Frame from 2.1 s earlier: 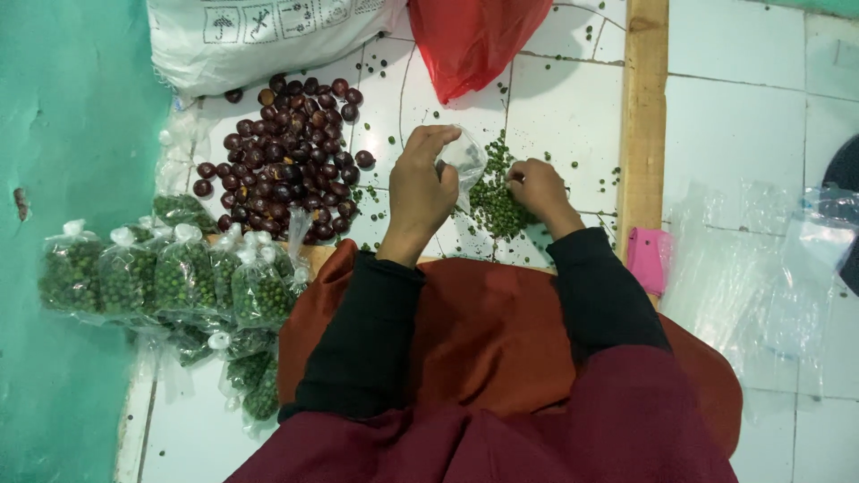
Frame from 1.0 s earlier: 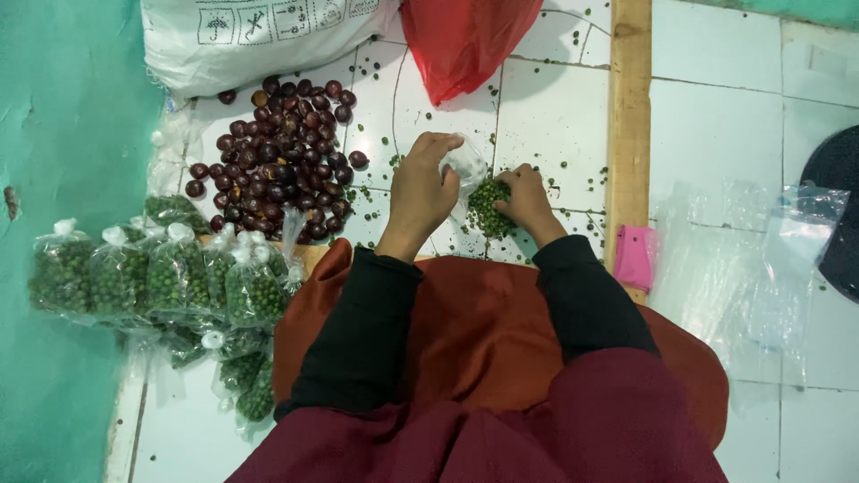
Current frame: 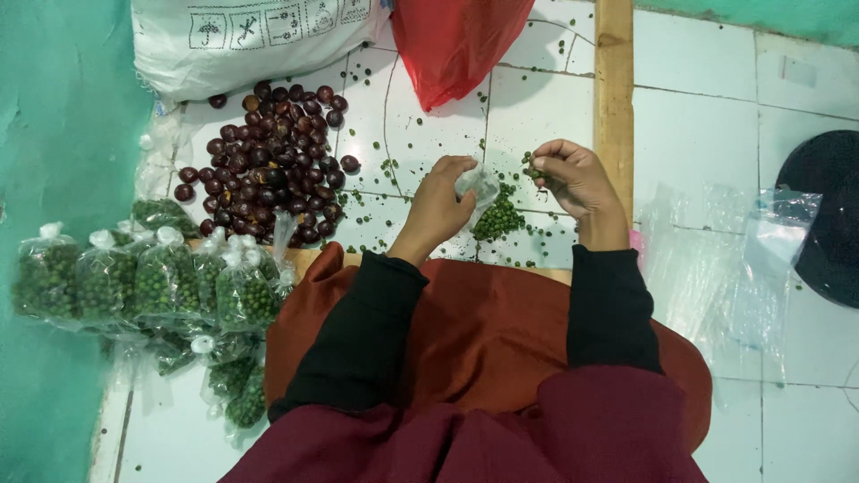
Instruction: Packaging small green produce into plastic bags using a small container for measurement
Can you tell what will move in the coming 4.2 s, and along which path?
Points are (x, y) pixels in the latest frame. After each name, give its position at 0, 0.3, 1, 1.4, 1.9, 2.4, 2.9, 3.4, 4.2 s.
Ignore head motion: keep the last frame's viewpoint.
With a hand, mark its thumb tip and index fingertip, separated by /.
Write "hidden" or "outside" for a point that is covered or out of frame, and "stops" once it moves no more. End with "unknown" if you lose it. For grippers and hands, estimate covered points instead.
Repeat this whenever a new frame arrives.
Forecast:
bunch of loose small green berries: (534, 169) (489, 189) (494, 217) (492, 217) (531, 172) (483, 191) (491, 211) (487, 216) (528, 159)
right hand: (533, 164)/(538, 155) (482, 188)/(485, 179) (512, 218)/(524, 212) (507, 213)/(505, 204) (538, 173)/(533, 156) (499, 188)/(473, 176) (522, 196)/(515, 181) (479, 209)/(481, 195) (526, 165)/(530, 151)

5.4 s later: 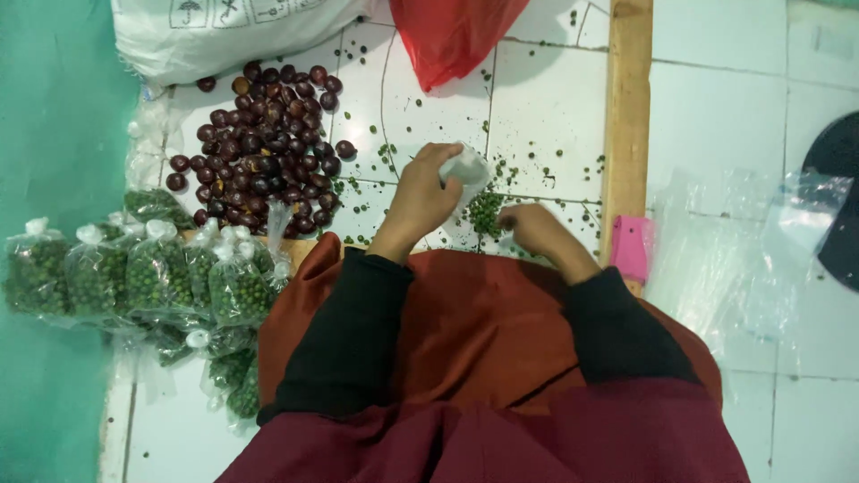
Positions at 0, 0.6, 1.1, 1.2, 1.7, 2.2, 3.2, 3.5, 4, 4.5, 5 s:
small clear plastic bag: (466, 172) (466, 173) (465, 174) (465, 174) (464, 171) (462, 168) (475, 176) (459, 178) (439, 152) stops
bunch of loose small green berries: (486, 213) (486, 213) (488, 198) (486, 198) (493, 198) (481, 193) (508, 148) (470, 180) (476, 193) (467, 189) (459, 188)
left hand: (452, 181)/(461, 148) (448, 175)/(458, 147) (447, 171)/(456, 142) (447, 171)/(456, 144) (445, 172)/(454, 141) (445, 173)/(454, 142) (463, 186)/(468, 152) (463, 185)/(467, 152) (422, 167)/(431, 123) stops
right hand: (520, 228)/(498, 229) (542, 196)/(533, 188) (502, 204)/(500, 197) (508, 195)/(502, 187) (515, 169)/(509, 160) (476, 196)/(482, 174) (509, 144)/(515, 127) (470, 163)/(460, 158) (455, 248)/(442, 254) (482, 197)/(488, 176) (470, 204)/(466, 194)

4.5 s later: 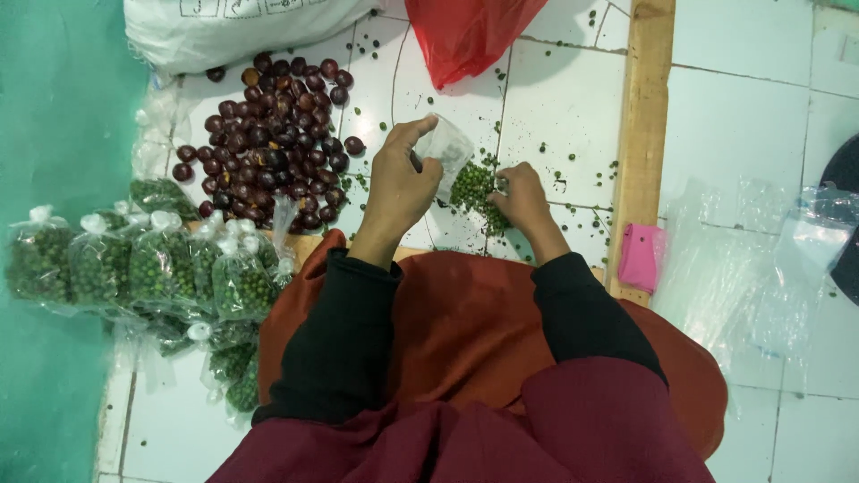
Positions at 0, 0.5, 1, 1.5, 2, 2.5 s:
small clear plastic bag: (447, 149) (448, 152) (462, 171) (475, 177) (466, 170) (442, 150)
bunch of loose small green berries: (476, 190) (468, 189) (495, 209) (493, 160) (502, 213) (460, 187)
left hand: (428, 166)/(436, 122) (432, 164)/(437, 124) (444, 180)/(455, 145) (461, 191)/(469, 154) (447, 180)/(464, 146) (425, 164)/(436, 125)
right hand: (490, 198)/(497, 177) (477, 204)/(473, 194) (491, 185)/(489, 179) (493, 168)/(494, 152) (516, 146)/(499, 139) (458, 212)/(468, 169)

